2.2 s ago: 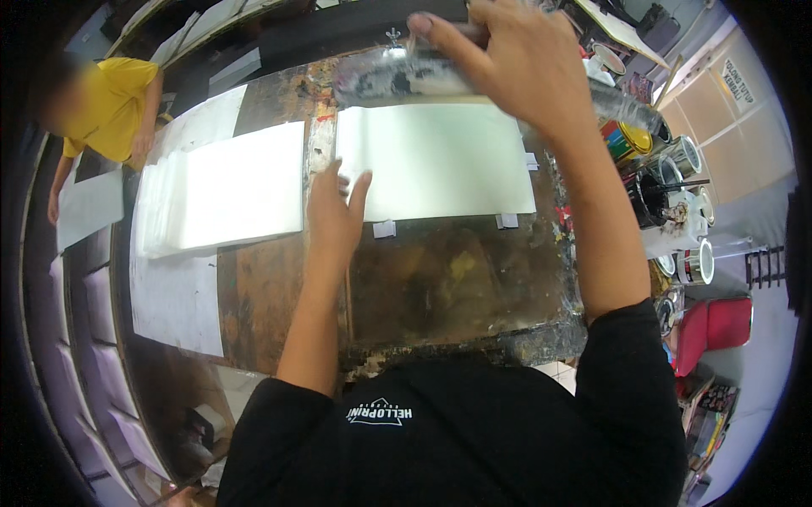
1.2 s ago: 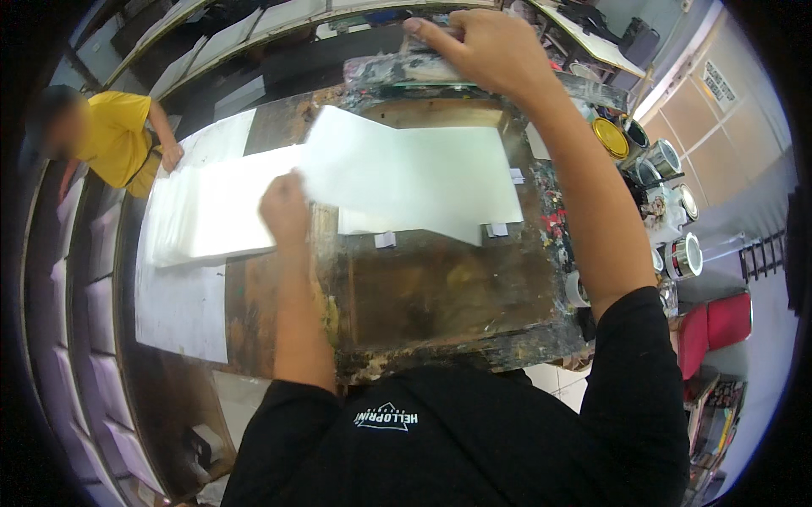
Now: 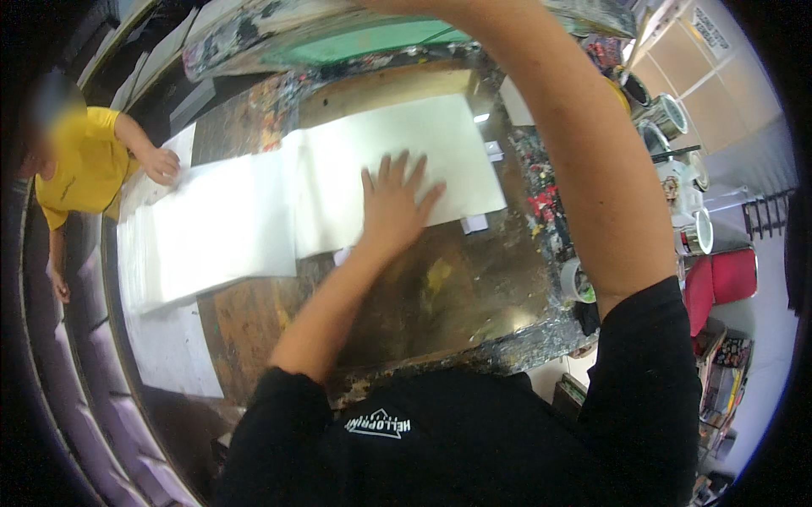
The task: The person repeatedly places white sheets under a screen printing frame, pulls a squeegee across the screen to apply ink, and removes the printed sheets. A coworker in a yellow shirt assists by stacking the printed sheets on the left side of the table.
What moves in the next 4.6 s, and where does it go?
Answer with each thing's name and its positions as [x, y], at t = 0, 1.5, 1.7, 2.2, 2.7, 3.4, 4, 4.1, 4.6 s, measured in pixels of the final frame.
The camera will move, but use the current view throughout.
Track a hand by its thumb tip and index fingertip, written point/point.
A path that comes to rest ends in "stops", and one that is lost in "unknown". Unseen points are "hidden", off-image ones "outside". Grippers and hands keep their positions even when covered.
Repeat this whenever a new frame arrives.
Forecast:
screen printing frame with green mesh: [387, 35] [418, 156] [411, 153] [419, 150] [366, 74] [367, 50] [383, 34] [381, 33] [394, 36]
squeegee: hidden [390, 142] [375, 86] [406, 210] [353, 29] outside hidden hidden hidden
white translucent sheet: [396, 171] [309, 192] [309, 192] [309, 192] [379, 173] [352, 182] [208, 187] stops
left hand: [436, 184]/[414, 150] [391, 283]/[337, 237] [390, 283]/[332, 236] [385, 269]/[329, 229] [403, 252]/[334, 206] [310, 210]/[274, 192] [456, 207]/[441, 173] [454, 206]/[439, 174] [451, 199]/[439, 169]
right hand: outside [400, 156]/[392, 139] [384, 95]/[379, 84] [410, 219]/[418, 194] [302, 46]/[391, 30] outside/[393, 4] outside outside outside

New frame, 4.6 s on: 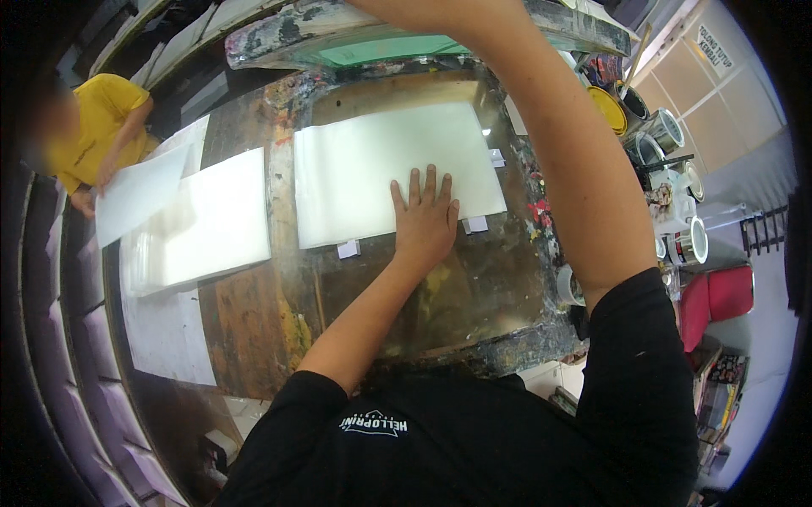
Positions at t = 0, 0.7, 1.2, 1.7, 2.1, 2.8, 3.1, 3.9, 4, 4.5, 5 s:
screen printing frame with green mesh: [412, 41] [403, 52] [422, 153] [419, 153] [414, 149] [378, 70] [377, 50] [387, 64] [399, 68] [388, 47] [401, 96]
squeegee: hidden hidden [413, 232] [386, 99] [405, 158] [386, 21] [379, 5] [384, 20] [381, 22] [385, 44] [388, 65]
white translucent sheet: [400, 174] [317, 186] [317, 186] [317, 186] [317, 186] [386, 173] [387, 170] [369, 165] [349, 167] [240, 203] [240, 203]
white translucent sheet: hidden hidden hidden hidden hidden hidden hidden hidden hidden [407, 171] [316, 187]
left hand: [453, 202]/[442, 174] [442, 198]/[420, 167] [395, 272]/[336, 226] [395, 279]/[336, 227] [393, 271]/[336, 222] [326, 226]/[309, 227] [332, 231]/[313, 229] [286, 178]/[285, 197] [248, 197]/[245, 212] [480, 264]/[449, 200] [367, 182]/[300, 139]
right hand: outside outside/[409, 14] [429, 233]/[415, 214] [398, 106]/[390, 94] [417, 168]/[415, 150] [337, 28]/[420, 27] [331, 3]/[421, 16] [337, 24]/[412, 22] [333, 27]/[411, 23] outside/[411, 24] [345, 88]/[409, 58]

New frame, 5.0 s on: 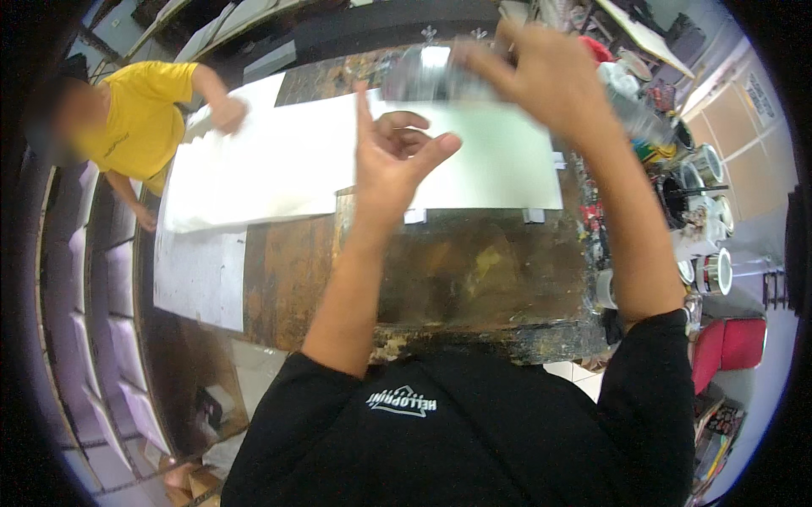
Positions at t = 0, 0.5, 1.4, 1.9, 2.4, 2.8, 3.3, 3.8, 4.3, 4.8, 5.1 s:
screen printing frame with green mesh: [501, 82] [493, 142] [497, 141] [495, 58] [502, 37] [510, 51] [512, 39] [512, 43] [510, 37] [496, 101] [494, 141]
squeegee: [495, 55] [471, 208] [480, 190] [495, 18] outside outside hidden hidden hidden [490, 85] [477, 208]
white translucent sheet: [467, 158] [467, 158] [467, 158] [461, 148] [472, 148] [390, 143] [304, 175] stops
white translucent sheet: hidden hidden hidden hidden hidden [507, 151] [474, 154] [464, 149] [465, 158] [391, 154] [391, 154]
left hand: [460, 148]/[393, 103] [449, 250]/[407, 200] [449, 236]/[407, 187] [466, 219]/[418, 164] [472, 211]/[423, 168] [315, 179]/[290, 158] [519, 205]/[511, 172] [511, 182]/[504, 161] [528, 209]/[516, 173] [445, 148]/[389, 103] [454, 244]/[407, 192]
right hand: [461, 63]/[508, 53] [486, 221]/[478, 198] [491, 198]/[494, 178] [461, 18]/[510, 27] outside/[509, 7] outside/[505, 15] outside/[510, 2] outside outside/[511, 2] [471, 83]/[499, 52] [492, 217]/[486, 198]

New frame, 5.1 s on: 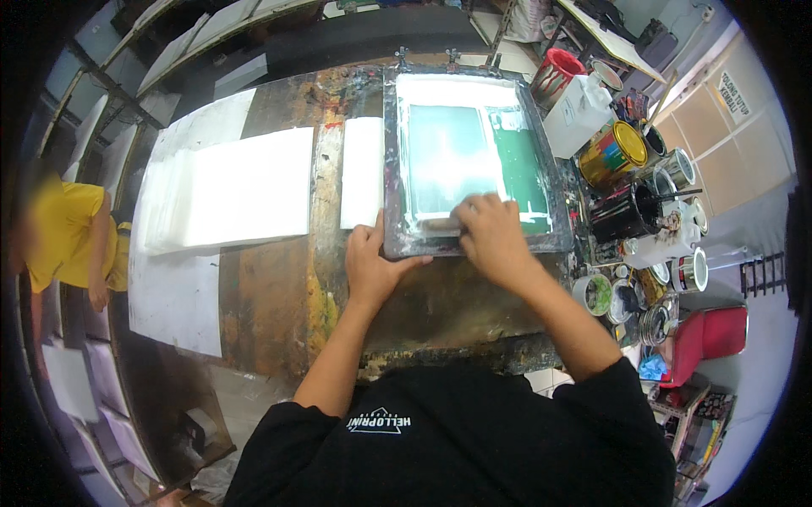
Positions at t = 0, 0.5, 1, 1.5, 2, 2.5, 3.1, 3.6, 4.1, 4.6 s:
screen printing frame with green mesh: [467, 157] [464, 159] [464, 154] [472, 100] [471, 60] [483, 69] [492, 55] [494, 64] [485, 60] [486, 60]
squeegee: [450, 226] [436, 112] [450, 173] [471, 80] [470, 15] hidden hidden hidden hidden hidden
white translucent sheet: [363, 172] [363, 172] [363, 172] [363, 172] [433, 169] [361, 178] [335, 162] stops
white translucent sheet: hidden hidden hidden hidden hidden [479, 172] [451, 168] [447, 170] [441, 172] [437, 171]
left hand: [429, 261]/[379, 211] [425, 270]/[379, 216] [425, 262]/[379, 209] [445, 237]/[387, 180] [443, 238]/[390, 202] [290, 216]/[256, 201] [480, 216]/[473, 187] [473, 204]/[467, 185] [474, 206]/[469, 186] [469, 193]/[465, 175]
right hand: [466, 234]/[460, 215] [444, 123]/[442, 113] [451, 185]/[457, 166] [435, 83]/[489, 81] [437, 8]/[501, 42] [433, 14]/[487, 39] outside/[497, 27] outside/[490, 28] stops

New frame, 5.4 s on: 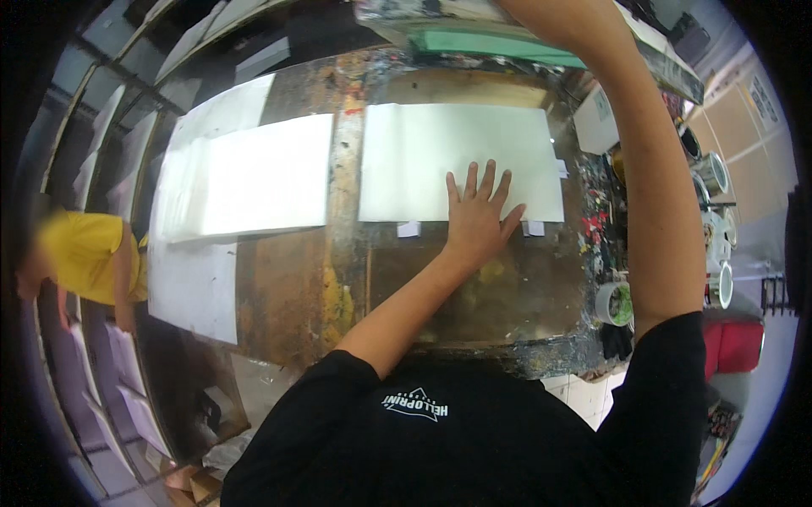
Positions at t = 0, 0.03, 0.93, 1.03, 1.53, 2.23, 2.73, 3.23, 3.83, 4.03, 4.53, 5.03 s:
screen printing frame with green mesh: [514, 41] [513, 38] [488, 140] [484, 137] [492, 135] [495, 42] [513, 38] [514, 48] [517, 38] [514, 47] [512, 35] [511, 71]
squeegee: hidden hidden [472, 132] [465, 102] [475, 160] outside outside [495, 5] outside outside [477, 3] [478, 26]
white translucent sheet: [459, 162] [382, 158] [382, 158] [382, 158] [382, 158] [457, 155] [459, 155] [455, 161] [458, 132] [376, 135] [329, 129] [329, 129]
white translucent sheet: hidden hidden hidden hidden hidden hidden hidden hidden hidden [512, 165] [471, 159] [475, 163]
left hand: [514, 204]/[503, 171] [511, 194]/[496, 160] [450, 260]/[402, 204] [451, 259]/[404, 201] [448, 250]/[403, 197] [457, 243]/[403, 198] [464, 207]/[415, 171] [386, 186]/[370, 170] [347, 136]/[339, 125] [262, 160]/[247, 151] [504, 215]/[504, 188] [442, 153]/[389, 107]
right hand: outside/[512, 1] outside [480, 146]/[475, 129] [474, 113]/[470, 100] [478, 176]/[485, 155] outside/[525, 12] outside/[517, 7] outside/[519, 17] outside outside/[517, 14] outside [439, 34]/[501, 34]

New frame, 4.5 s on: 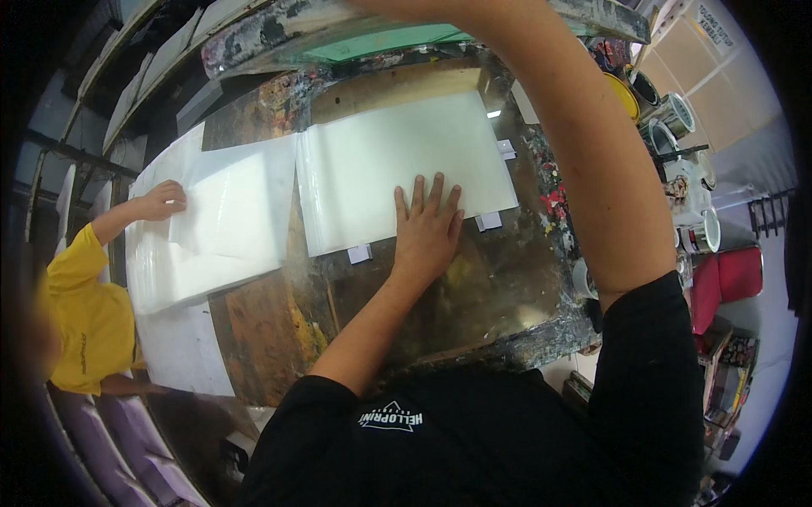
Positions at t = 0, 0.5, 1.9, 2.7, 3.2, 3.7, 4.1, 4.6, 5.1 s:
screen printing frame with green mesh: [400, 34] [412, 75] [420, 146] [377, 42] [407, 47] [395, 34] [437, 106] [432, 153] [423, 152]
squeegee: [350, 12] [361, 37] [426, 204] hidden hidden hidden [404, 131] [416, 205] [383, 90]
white translucent sheet: [406, 171] [406, 179] [406, 179] [362, 183] [229, 234] stops
white translucent sheet: hidden hidden hidden hidden [405, 167] [407, 174] [321, 191] stops
left hand: [458, 215]/[453, 187] [367, 180]/[306, 143] [391, 250]/[329, 208] [308, 238]/[279, 226] [437, 210]/[431, 179] [450, 213]/[444, 183] [372, 214]/[310, 162] [403, 277]/[349, 235] [405, 279]/[341, 233]
right hand: outside [315, 64]/[394, 34] [417, 215]/[438, 178] outside/[414, 13] [292, 1]/[391, 5] outside [374, 145]/[405, 81] [428, 209]/[417, 188] [389, 98]/[383, 83]

